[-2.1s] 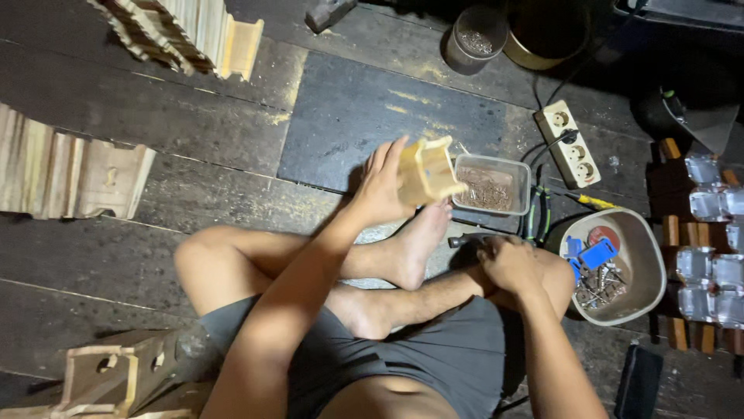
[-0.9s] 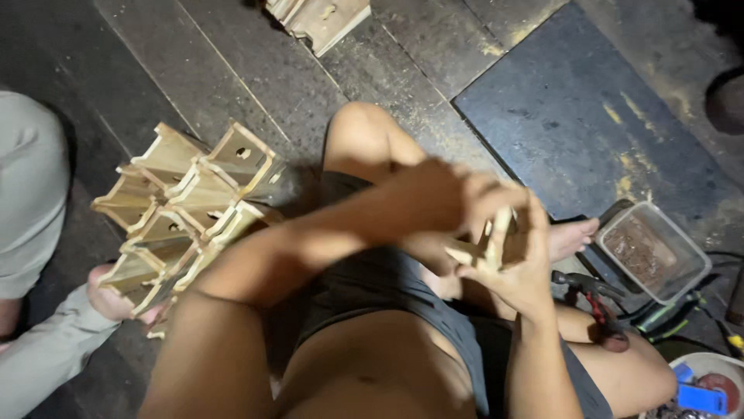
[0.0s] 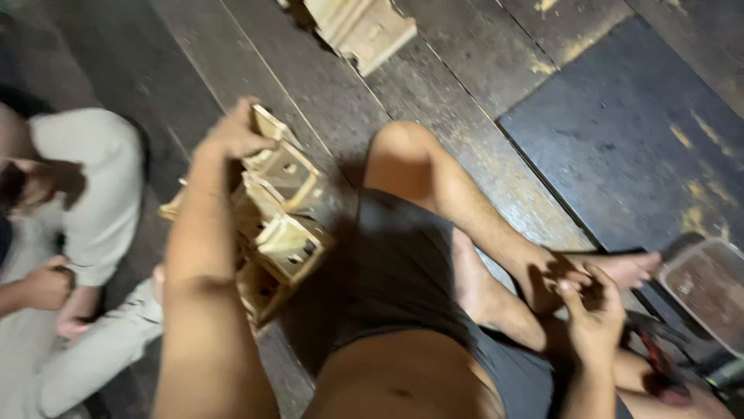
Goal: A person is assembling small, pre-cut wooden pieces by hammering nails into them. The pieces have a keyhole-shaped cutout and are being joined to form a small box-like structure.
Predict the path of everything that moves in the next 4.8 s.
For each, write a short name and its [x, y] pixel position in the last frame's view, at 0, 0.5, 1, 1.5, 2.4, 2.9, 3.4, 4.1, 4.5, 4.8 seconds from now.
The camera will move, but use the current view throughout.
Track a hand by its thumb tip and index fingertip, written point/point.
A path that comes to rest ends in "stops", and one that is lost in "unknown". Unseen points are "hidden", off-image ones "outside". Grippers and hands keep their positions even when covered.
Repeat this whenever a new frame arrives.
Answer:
tan wooden panel with keyhole: [378, 35] [378, 35] [378, 35] [390, 25] [495, 83] [490, 88] [486, 93] stops
left hand: [277, 150]/[256, 100] [282, 162]/[282, 122] [329, 141]/[321, 75] [386, 59]/[383, 26] [492, 105]/[493, 85] [552, 16]/outside [585, 27]/[560, 22] outside outside outside
right hand: [565, 285]/[587, 267] [561, 287]/[582, 267] [557, 282]/[574, 263] [559, 272]/[575, 253] [562, 269]/[576, 256] [559, 269]/[572, 255] [555, 272]/[570, 258] [552, 270]/[568, 256] [552, 269]/[566, 253] [557, 266]/[571, 250]

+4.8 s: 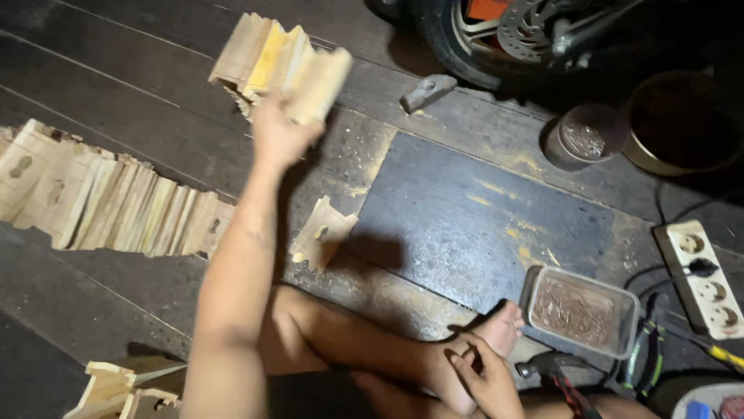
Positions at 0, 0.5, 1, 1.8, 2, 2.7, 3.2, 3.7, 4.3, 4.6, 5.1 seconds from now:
tan wooden panel with keyhole: [323, 233] [323, 233] [323, 233] [402, 237] [447, 245] [461, 251] [475, 262] stops
pale grooved wooden panel: [319, 86] [444, 197] [437, 207] stops
grooved wooden side panel: hidden hidden [486, 267] [457, 275] [474, 284] [472, 289] [462, 287] [480, 293] [481, 293] [477, 294] [471, 290]
left hand: [319, 124]/[295, 95] [435, 230]/[430, 204] [447, 325]/[433, 276] [421, 245]/[380, 207] [448, 243]/[427, 230] [462, 252]/[445, 238] [446, 280]/[443, 256] [461, 286]/[474, 270] [465, 277]/[466, 271] [459, 285]/[463, 271] [457, 283]/[463, 267]
right hand: [452, 355]/[455, 331] [452, 355]/[457, 333] [480, 286]/[492, 271] [474, 288]/[479, 285] [476, 287]/[486, 289] [466, 299]/[483, 285] [493, 300]/[505, 292] [488, 298]/[499, 290] [490, 299]/[503, 292] [489, 299]/[499, 288] [483, 296]/[498, 290]

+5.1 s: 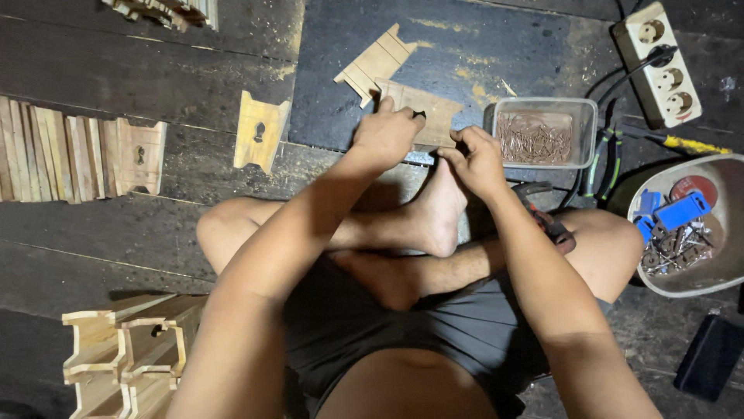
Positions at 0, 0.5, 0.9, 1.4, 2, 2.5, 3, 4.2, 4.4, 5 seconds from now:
small nail: hidden hidden hidden hidden hidden [533, 136] [477, 141] [441, 148] stops
left hand: [411, 146]/[415, 127] [408, 149]/[411, 133] [398, 136]/[410, 133] [397, 137]/[410, 133] [397, 137]/[410, 133] [399, 136]/[412, 133] [399, 138]/[413, 132] [403, 135]/[413, 133] stops
right hand: [440, 151]/[453, 140] [439, 155]/[455, 147] [437, 154]/[457, 148] [515, 121]/[522, 109] [526, 133]/[533, 136] [529, 135]/[541, 127] [485, 137]/[506, 121] [448, 148]/[450, 145] [448, 150]/[447, 147] [446, 139]/[462, 147]

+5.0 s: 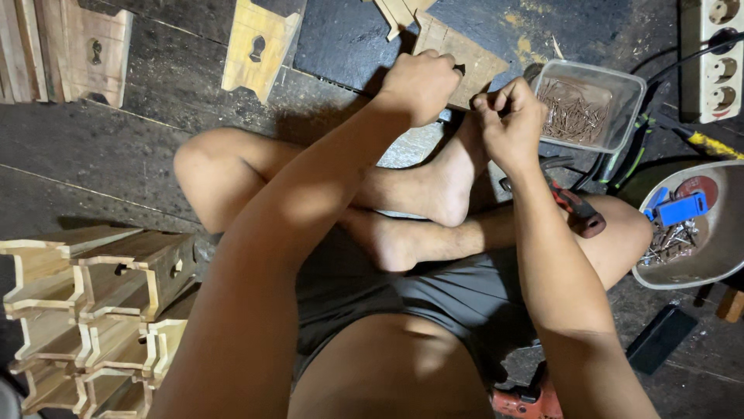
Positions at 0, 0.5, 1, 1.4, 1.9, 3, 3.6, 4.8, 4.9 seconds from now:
claw hammer with red and black handle: [564, 198] [564, 198] [564, 198] [555, 187] [541, 157] [524, 146] [508, 152] [496, 152] [505, 157]
right hand: [482, 98]/[502, 110] [485, 108]/[495, 111] [484, 117]/[512, 105] [540, 200]/[560, 196] [515, 179]/[548, 139] [506, 158]/[535, 122] [493, 163]/[515, 136] [485, 165]/[513, 137] [486, 169]/[510, 151]

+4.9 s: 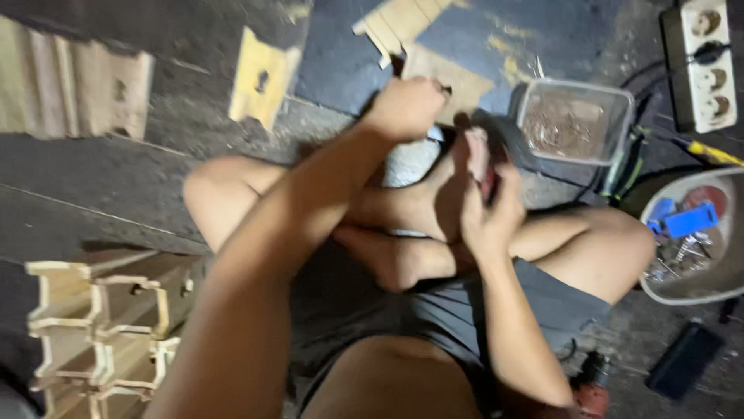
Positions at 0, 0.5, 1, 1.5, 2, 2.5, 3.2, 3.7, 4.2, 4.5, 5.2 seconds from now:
tan wooden panel with keyhole: [446, 86] [444, 84] [439, 85] [446, 84] [418, 77] [425, 72] [447, 91] [446, 92] [447, 92] [439, 87] [445, 86]
grooved wooden side panel: hidden hidden hidden hidden [419, 114] [425, 110] [441, 122] [441, 124] hidden hidden hidden
claw hammer with red and black handle: [492, 169] [500, 168] [496, 175] [482, 171] [533, 206] stops
small nail: hidden hidden hidden hidden hidden hidden hidden hidden [502, 119] [439, 119] [418, 115]
left hand: [423, 103]/[433, 102] [430, 108]/[434, 110] [428, 108]/[430, 107] [432, 109]/[431, 112] [395, 120]/[407, 91] [398, 103]/[399, 90] [403, 114]/[403, 113] [407, 113]/[405, 114] [408, 108]/[405, 109] [408, 120]/[403, 112] [410, 119]/[401, 116]
right hand: [477, 182]/[498, 163] [478, 180]/[505, 155] [475, 182]/[490, 164] [470, 180]/[486, 154] [514, 216]/[514, 185] [546, 179]/[551, 165] [549, 122]/[554, 118] [554, 131]/[553, 122] [509, 129]/[519, 106] [445, 122]/[452, 95] [430, 108]/[441, 99]

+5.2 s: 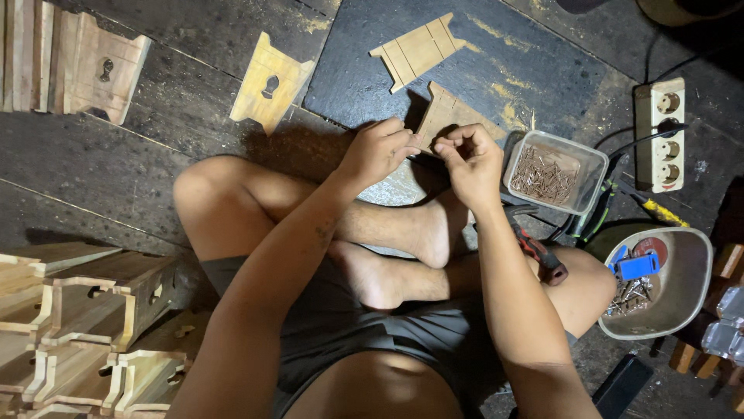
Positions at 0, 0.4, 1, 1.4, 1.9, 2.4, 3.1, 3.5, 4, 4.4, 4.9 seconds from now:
claw hammer with red and black handle: [531, 246] [531, 246] [531, 246] [531, 246] [538, 238] [481, 211] [493, 201] [460, 191] [451, 192] [487, 209] [482, 203]
right hand: [439, 143]/[452, 137] [438, 142]/[449, 141] [432, 145]/[436, 153] [457, 165]/[482, 161] [519, 239]/[530, 228] [459, 218]/[486, 193] [459, 207]/[482, 200] [444, 203]/[460, 196] [444, 204]/[466, 186] [461, 206]/[486, 191] [449, 209]/[470, 199]

